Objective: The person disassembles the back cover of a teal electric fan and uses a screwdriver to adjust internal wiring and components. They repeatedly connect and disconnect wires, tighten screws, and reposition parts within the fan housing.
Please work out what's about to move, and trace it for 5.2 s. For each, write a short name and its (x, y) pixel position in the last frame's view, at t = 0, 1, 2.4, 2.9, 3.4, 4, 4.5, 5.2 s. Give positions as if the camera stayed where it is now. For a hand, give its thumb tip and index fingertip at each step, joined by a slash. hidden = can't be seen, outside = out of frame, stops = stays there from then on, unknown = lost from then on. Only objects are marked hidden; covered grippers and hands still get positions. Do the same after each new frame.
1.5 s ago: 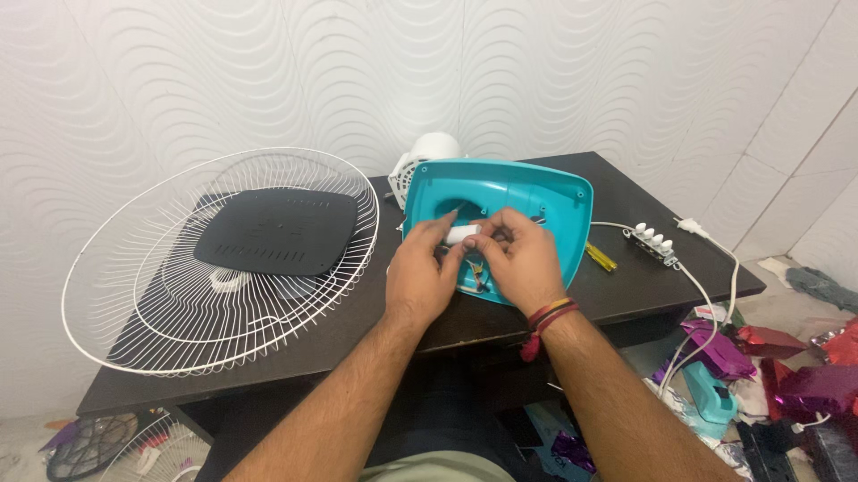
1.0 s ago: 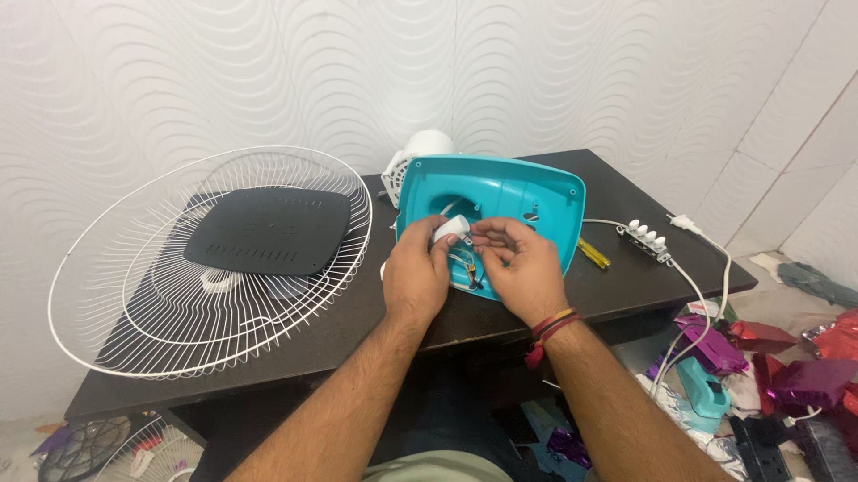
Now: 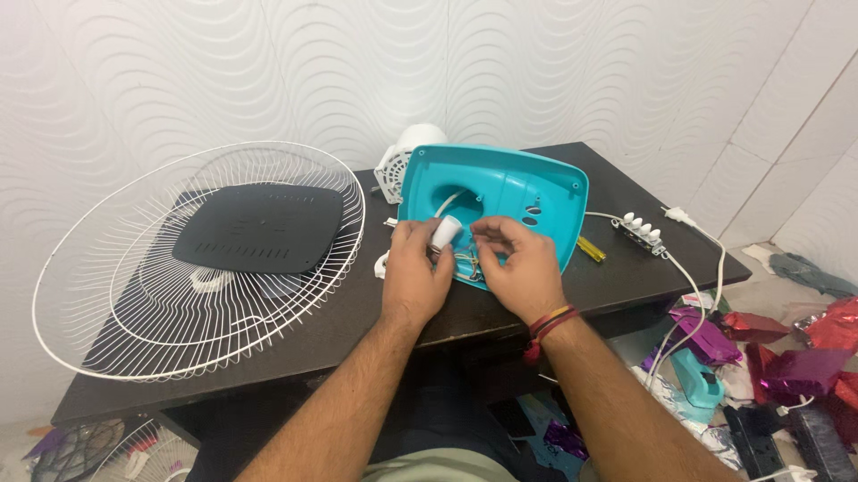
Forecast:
teal fan housing: (492, 216) (493, 215) (511, 212) stops
white cylindrical capacitor: (445, 233) (457, 235) (469, 236) stops
white plastic ring nut: (382, 266) (382, 266) hidden (395, 265) (393, 265) (396, 265) (406, 266) (406, 266)
left hand: (449, 249)/(440, 222) (464, 249)/(451, 224) (425, 270)/(424, 248) (391, 271)/(382, 247) (380, 280)/(384, 253) (383, 258)/(385, 259) (387, 268)/(383, 261) (401, 266)/(388, 251)
right hand: (478, 240)/(474, 227) (557, 236)/(582, 220) (488, 237)/(486, 231) stops

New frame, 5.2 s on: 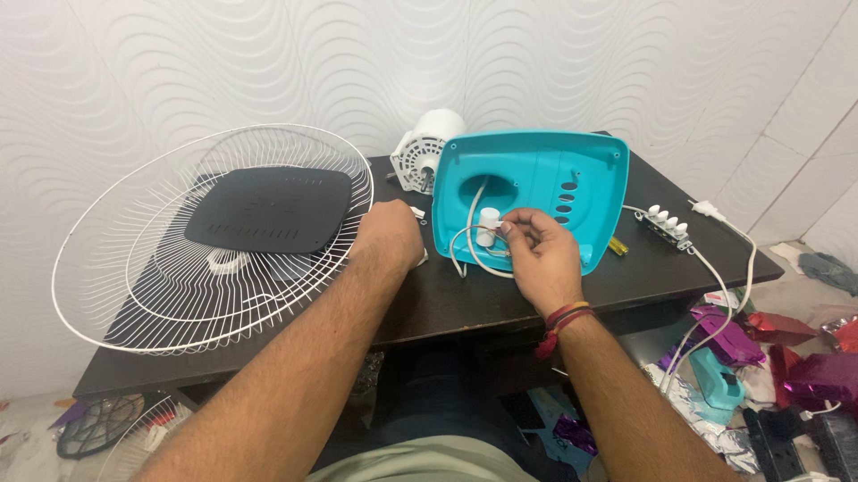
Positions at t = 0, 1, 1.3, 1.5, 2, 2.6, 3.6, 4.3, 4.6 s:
white plastic ring nut: (421, 256) (421, 256) (421, 256) (421, 256) (418, 252) (429, 276) stops
left hand: (415, 255)/(402, 239) (411, 251)/(403, 237) (410, 250)/(401, 240) (405, 243)/(400, 236) (415, 268)/(411, 236) (430, 296)/(426, 262) (430, 270)/(418, 254) stops

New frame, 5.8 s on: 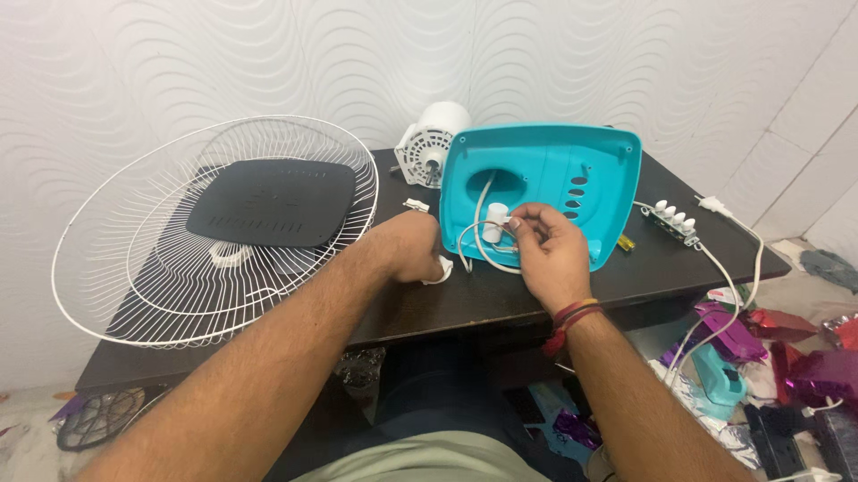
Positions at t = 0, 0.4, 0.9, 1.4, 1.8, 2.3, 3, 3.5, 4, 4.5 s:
white plastic ring nut: (437, 270) (437, 270) (437, 270) (429, 262) (426, 254) (412, 242) (407, 240) stops
left hand: (434, 273)/(424, 262) (425, 258)/(431, 257) (434, 260)/(426, 261) (433, 279)/(424, 237) (428, 273)/(421, 229) (407, 251)/(404, 231) (406, 255)/(428, 243) (408, 259)/(428, 251) (423, 270)/(424, 267) (420, 270)/(414, 268)

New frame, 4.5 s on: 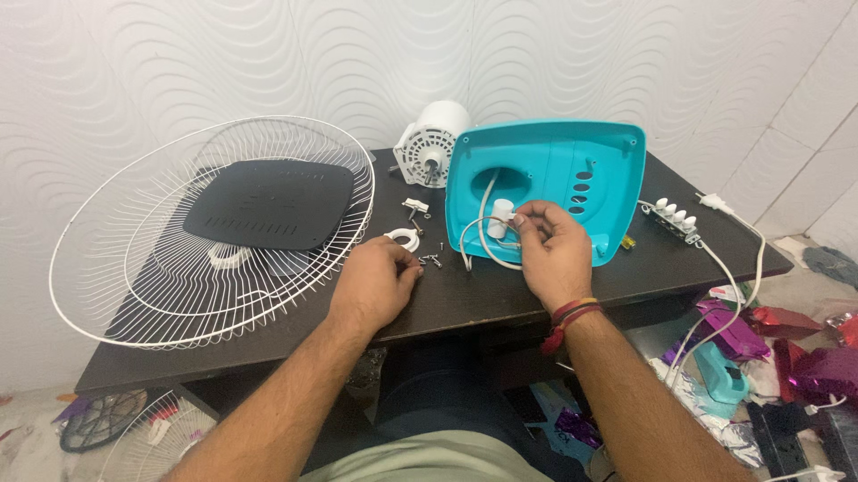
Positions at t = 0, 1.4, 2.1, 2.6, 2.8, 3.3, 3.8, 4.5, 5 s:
white cylindrical capacitor: (500, 218) (499, 217) (497, 219) (497, 221) (497, 221) (497, 221) (494, 225) (489, 232) (487, 247)
white plastic ring nut: (402, 241) (409, 240) (436, 249) (436, 261) (435, 260) (424, 255) hidden hidden (416, 258)
left hand: (420, 270)/(414, 269) (393, 263)/(391, 252) (429, 261)/(430, 252) (424, 272)/(431, 252) (419, 271)/(429, 262) (412, 260)/(409, 237) (445, 243)/(444, 233) (478, 223)/(482, 212) (499, 225)/(491, 211)
right hand: (518, 219)/(517, 215) (519, 219)/(518, 214) (516, 219)/(516, 215) (516, 221)/(515, 217) (515, 222)/(516, 217) (515, 220)/(515, 217) (511, 224)/(514, 219) (505, 232)/(511, 226) (503, 234)/(502, 214)

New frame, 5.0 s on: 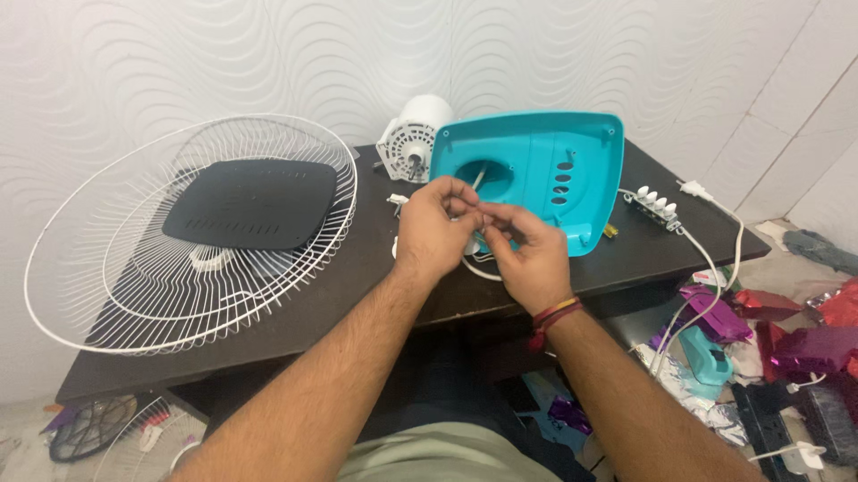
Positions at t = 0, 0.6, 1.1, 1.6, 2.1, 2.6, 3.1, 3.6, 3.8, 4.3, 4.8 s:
white cylindrical capacitor: (471, 241) (472, 225) (471, 215) (478, 211) (484, 210) (483, 213) (475, 210) (482, 206) (481, 214) stops
left hand: (482, 219)/(473, 205) (476, 232)/(471, 206) (480, 221)/(466, 201) (482, 218)/(475, 194) (490, 216)/(479, 196) (488, 218)/(477, 199) (484, 216)/(467, 186) (493, 216)/(482, 194) (494, 217)/(491, 196) stops
right hand: (486, 228)/(484, 208) (492, 226)/(495, 218) (521, 219)/(521, 212) (519, 219)/(520, 213) (510, 223)/(509, 219) (505, 223)/(506, 221) (510, 227)/(515, 225) (523, 220)/(527, 214) (522, 222)/(523, 218) (508, 225)/(512, 221) (509, 221)/(509, 215)

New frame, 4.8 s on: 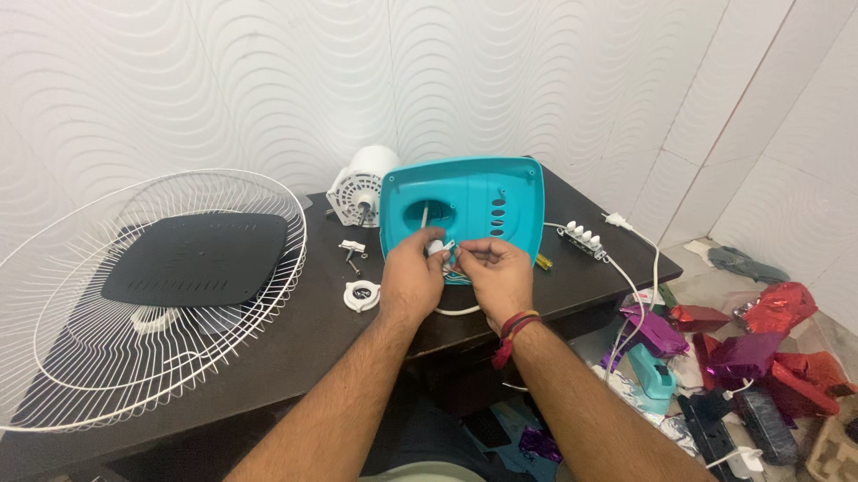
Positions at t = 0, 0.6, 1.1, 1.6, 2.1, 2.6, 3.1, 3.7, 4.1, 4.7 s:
white cylindrical capacitor: (436, 248) (413, 243) (409, 248) (410, 255) (425, 253) (426, 261) (427, 262) (423, 264) (421, 266) (423, 259)
left hand: (445, 250)/(440, 232) (424, 250)/(413, 235) (420, 252)/(410, 236) (422, 261)/(410, 246) (430, 260)/(430, 237) (431, 260)/(432, 245) (430, 260)/(434, 249) (433, 265)/(435, 255) (437, 267)/(437, 258) (433, 261)/(426, 248)
right hand: (458, 251)/(457, 245) (469, 249)/(470, 245) (519, 233)/(521, 231) (521, 239)/(523, 235) (458, 267)/(458, 261) (448, 262)/(448, 259) (440, 264)/(441, 261) (439, 266)/(438, 263) (443, 264)/(444, 264) (445, 260)/(444, 255)

